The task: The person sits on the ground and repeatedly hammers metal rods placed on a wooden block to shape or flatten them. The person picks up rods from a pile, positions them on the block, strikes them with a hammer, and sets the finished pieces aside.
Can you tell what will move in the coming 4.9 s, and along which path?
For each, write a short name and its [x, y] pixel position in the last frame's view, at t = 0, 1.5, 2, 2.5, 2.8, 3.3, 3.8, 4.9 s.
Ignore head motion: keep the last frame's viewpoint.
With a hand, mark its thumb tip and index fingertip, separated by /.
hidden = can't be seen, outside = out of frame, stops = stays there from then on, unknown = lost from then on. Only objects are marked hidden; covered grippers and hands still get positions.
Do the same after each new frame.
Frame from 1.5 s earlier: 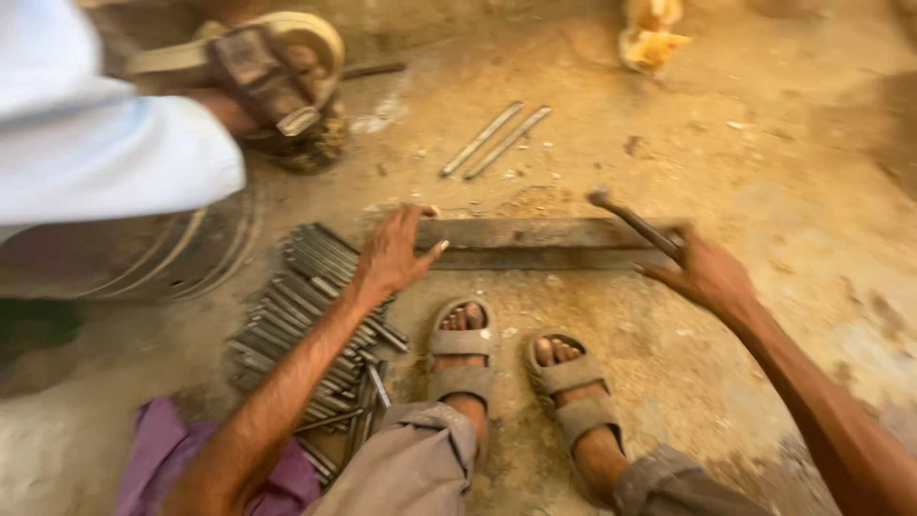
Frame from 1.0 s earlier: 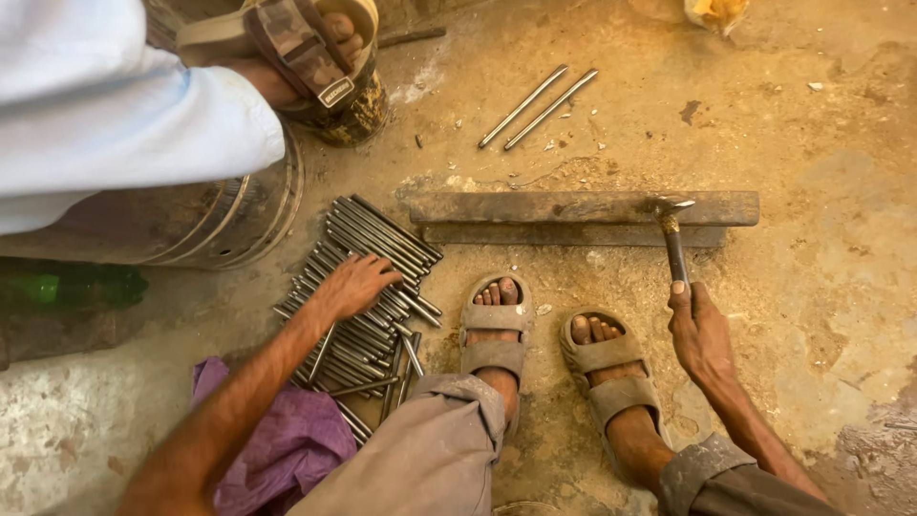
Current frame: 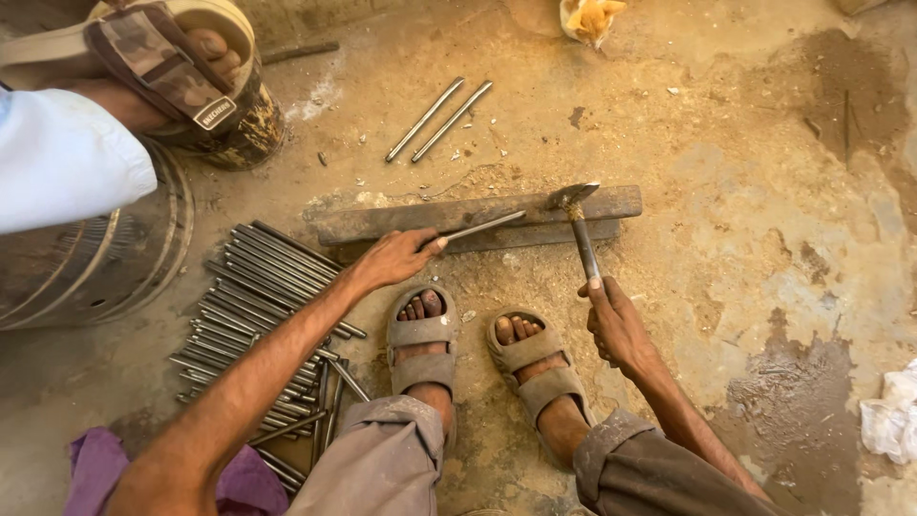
metal-headed hammer: [585, 247] [552, 260] [557, 263] [602, 259] [871, 192] [645, 217] [605, 248] [735, 267]
steel rod: [476, 229] [447, 240] [467, 247] [495, 239] stops
left hand: [442, 244]/[435, 241] [489, 222]/[487, 212] [413, 257]/[417, 245] [454, 265]/[447, 265] [461, 267]/[449, 263] [457, 268]/[445, 276] [463, 269]/[449, 271] [459, 267]/[447, 265]
right hand: [593, 286]/[582, 297] [572, 301]/[567, 316] [576, 304]/[571, 315] [611, 303]/[603, 320] [816, 283]/[755, 282] [658, 285]/[642, 302] [623, 303]/[611, 319] [683, 304]/[664, 282]

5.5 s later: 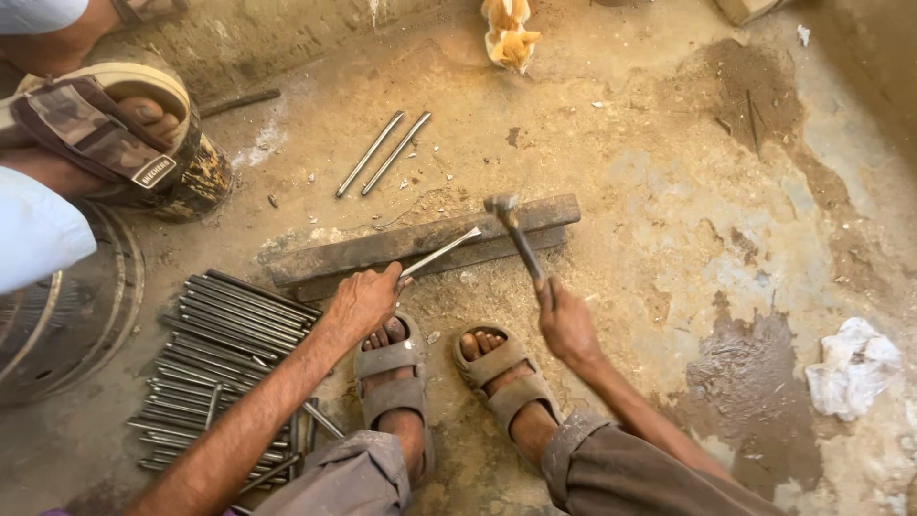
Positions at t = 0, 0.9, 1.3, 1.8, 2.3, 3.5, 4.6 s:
metal-headed hammer: [523, 249] [525, 266] [627, 158] [567, 203] [530, 245] [579, 199] [526, 256]
steel rod: [437, 254] [442, 245] [439, 242] [427, 265] [431, 244] [439, 240] [426, 283]
left hand: [404, 279]/[389, 281] [405, 277]/[409, 252] [383, 270]/[405, 244] [370, 287]/[402, 253] [391, 264]/[383, 262] [399, 263]/[392, 264] [410, 297]/[405, 299]
right hand: [536, 281]/[536, 295] [549, 301]/[548, 321] [624, 243]/[595, 262] [581, 266]/[567, 292] [546, 279]/[546, 308] [579, 263]/[567, 276] [546, 289]/[553, 312]

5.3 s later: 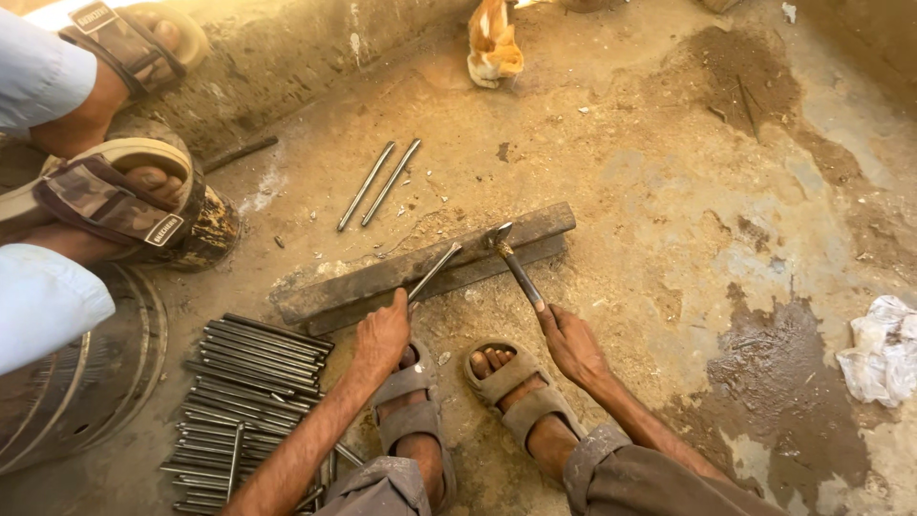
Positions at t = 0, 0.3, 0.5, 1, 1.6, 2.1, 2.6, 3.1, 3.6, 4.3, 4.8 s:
metal-headed hammer: [519, 272] [498, 259] [486, 265] [492, 258] [527, 267] [529, 263] [506, 272] [502, 279] [528, 259] [531, 254] [514, 251]
steel rod: [431, 275] [428, 272] [426, 272] [423, 269] [404, 306] [447, 272] [440, 276] [434, 280] [441, 271] [436, 264] [433, 267]
left hand: [404, 307]/[398, 305] [389, 300]/[386, 299] [392, 295]/[386, 292] [390, 294]/[390, 284] [403, 315]/[397, 309] [422, 303]/[425, 316] [420, 294]/[418, 319] [415, 294]/[412, 309] [416, 293]/[408, 311] [417, 294]/[401, 285] [401, 300]/[395, 294]
right hand: [540, 303]/[546, 335] [523, 295]/[530, 321] [508, 285]/[521, 319] [516, 295]/[522, 320] [548, 297]/[555, 327] [556, 296]/[555, 325] [533, 301]/[543, 332] [533, 301]/[537, 323] [548, 301]/[551, 328] [555, 290]/[559, 319] [533, 292]/[539, 318]

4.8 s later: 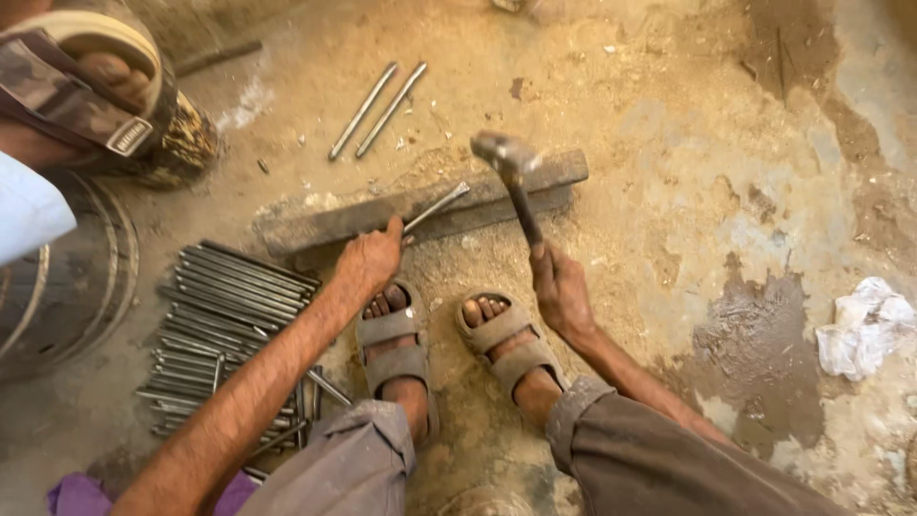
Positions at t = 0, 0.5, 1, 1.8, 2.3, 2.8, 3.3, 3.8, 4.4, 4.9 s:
metal-headed hammer: [520, 204] [521, 215] [546, 212] [544, 207] [544, 209] [511, 215] [561, 213] [554, 206] [540, 212] [546, 209]
steel rod: [431, 212] [431, 209] [442, 219] [447, 249] [441, 243] [432, 215] [431, 213] [435, 223] [444, 195] [361, 99]
left hand: [395, 243]/[390, 237] [395, 241]/[390, 233] [411, 253]/[399, 243] [446, 288]/[446, 288] [442, 279]/[444, 285] [409, 245]/[395, 246] [406, 244]/[391, 245] [437, 262]/[436, 256] [448, 254]/[456, 268] [338, 137]/[298, 113]
right hand: [536, 248]/[537, 273] [533, 251]/[538, 277] [560, 248]/[551, 280] [560, 242]/[556, 269] [560, 243]/[554, 273] [534, 251]/[538, 282] [558, 247]/[540, 269] [569, 245]/[566, 274] [558, 249]/[552, 275] [557, 243]/[556, 276]

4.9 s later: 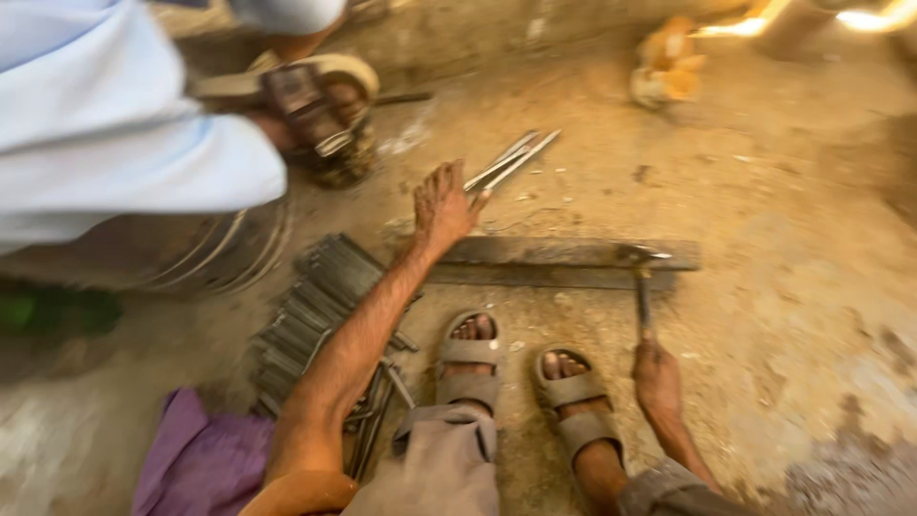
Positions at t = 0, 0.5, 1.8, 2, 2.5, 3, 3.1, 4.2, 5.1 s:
metal-headed hammer: [643, 298] [644, 297] [654, 293] [654, 294] [653, 296] [649, 294] [648, 294] [638, 260] [708, 229]
steel rod: [499, 163] [471, 115] stops
steel rod: hidden hidden [501, 251] [548, 248] [508, 277] [539, 263] stops
left hand: [483, 192]/[459, 167] [329, 293]/[351, 274] [477, 268]/[482, 258] [523, 264]/[517, 258] [482, 292]/[479, 280] [508, 276]/[493, 291] [503, 268]/[493, 291] [495, 271]/[488, 268] [498, 274]/[493, 274]
right hand: [647, 333]/[638, 365] [646, 330]/[631, 360] [661, 328]/[641, 361] [663, 328]/[642, 362] [662, 332]/[643, 365] [659, 334]/[640, 358] [657, 334]/[643, 362] [659, 320]/[643, 348] [707, 310]/[679, 318]

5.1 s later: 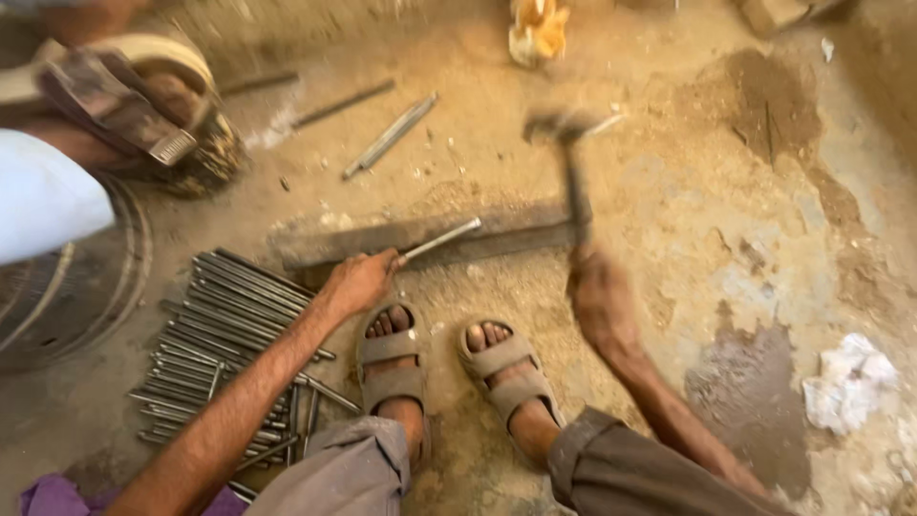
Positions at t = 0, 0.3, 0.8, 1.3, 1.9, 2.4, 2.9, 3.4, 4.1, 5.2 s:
metal-headed hammer: [576, 189] [511, 258] [538, 249] [677, 159] [635, 172] [584, 174] [580, 193] [511, 217] [566, 192] [569, 185]
steel rod: [436, 242] [434, 240] [434, 241] [439, 242] [440, 268] [432, 240] [431, 239] [436, 238] [429, 280] [441, 230]
left hand: [399, 265]/[396, 265] [397, 262]/[391, 263] [404, 264]/[395, 256] [402, 267]/[387, 269] [389, 299]/[386, 289] [394, 265]/[382, 263] [384, 258]/[376, 262] [392, 258]/[384, 263] [392, 300]/[389, 290] [408, 253]/[391, 257]
right hand: [586, 264]/[567, 275] [534, 280]/[529, 289] [553, 290]/[555, 309] [643, 253]/[605, 271] [628, 250]/[599, 276] [602, 256]/[580, 282] [589, 264]/[573, 290] [535, 266]/[532, 297] [579, 257]/[571, 287] [579, 253]/[566, 277]

